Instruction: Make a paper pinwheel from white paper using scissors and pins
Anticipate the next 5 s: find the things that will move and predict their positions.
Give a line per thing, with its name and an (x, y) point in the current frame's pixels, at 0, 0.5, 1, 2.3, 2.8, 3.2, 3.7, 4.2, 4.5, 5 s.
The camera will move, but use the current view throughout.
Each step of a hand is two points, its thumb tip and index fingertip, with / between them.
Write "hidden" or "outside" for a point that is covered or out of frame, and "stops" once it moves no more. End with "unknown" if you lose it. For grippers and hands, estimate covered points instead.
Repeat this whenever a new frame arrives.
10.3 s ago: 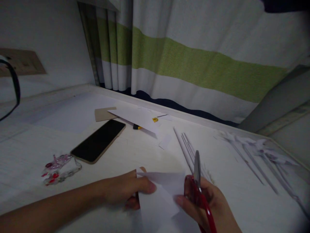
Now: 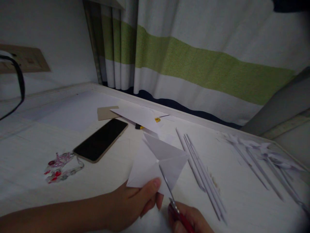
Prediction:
square of white paper: (158, 162) (158, 162) (146, 147) (147, 157) (147, 157) (147, 157) (147, 157) (147, 157) (148, 158) (146, 165)
red-handled scissors: hidden hidden (179, 190) (175, 173) stops
small wooden pin: hidden hidden hidden hidden hidden hidden hidden (220, 170) (226, 164) (155, 164)
left hand: (161, 180)/(151, 212) (161, 181)/(148, 212) (153, 159)/(146, 186) unknown

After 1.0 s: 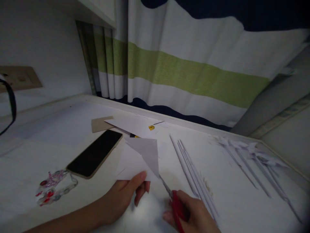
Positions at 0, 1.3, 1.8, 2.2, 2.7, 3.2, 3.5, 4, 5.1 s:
square of white paper: (140, 159) (142, 168) (142, 168) (142, 168) (142, 168) (142, 168) (143, 169) (141, 178) (133, 181)
red-handled scissors: (173, 199) (169, 181) stops
small wooden pin: hidden hidden hidden hidden hidden (211, 175) (216, 169) (149, 176) (129, 178)
right hand: (164, 216)/(171, 215) (182, 176)/(179, 179) (211, 178)/(201, 172) (213, 178)/(203, 173) (211, 177)/(203, 174) (213, 175)/(212, 177) (218, 170)/(217, 171) (155, 182)/(148, 177) (134, 188)/(130, 182)

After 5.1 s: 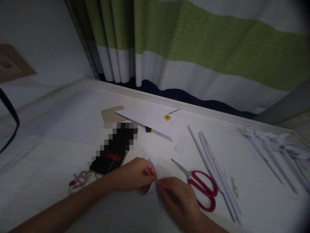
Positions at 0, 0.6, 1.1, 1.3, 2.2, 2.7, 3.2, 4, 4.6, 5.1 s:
yellow utility knife: (158, 124) (158, 124) (158, 124) (158, 124) (158, 124) (158, 124) (158, 124) (157, 124) (204, 121) (205, 165)
small wooden pin: (156, 181) (155, 173) (158, 178) (158, 179) hidden hidden hidden hidden (142, 144) (180, 163)
left hand: (155, 179)/(156, 185) (156, 182)/(156, 186) (159, 184)/(157, 186) (158, 184)/(158, 187) (161, 185)/(158, 188) (164, 186)/(163, 191) (170, 163)/(174, 176) (154, 162)/(152, 170) (160, 162)/(154, 153) (201, 190)/(185, 176)
right hand: (163, 192)/(158, 187) (239, 173)/(233, 167) (231, 174)/(229, 174) (232, 172)/(230, 175) (229, 169)/(230, 170) (234, 169)/(230, 166) (199, 174)/(192, 172) (167, 122)/(165, 118) (221, 120)/(218, 109) (223, 153)/(214, 140)

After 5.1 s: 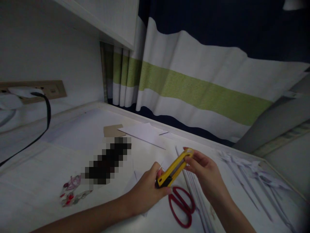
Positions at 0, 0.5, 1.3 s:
yellow utility knife: (174, 169) (204, 168) (187, 202)
small wooden pin: (159, 169) (168, 192) (165, 186)
left hand: (172, 190)/(162, 179) (181, 196)/(173, 191) (166, 184)/(163, 195)
right hand: (185, 159)/(182, 152) (196, 184)/(194, 171) (189, 203)/(182, 199)

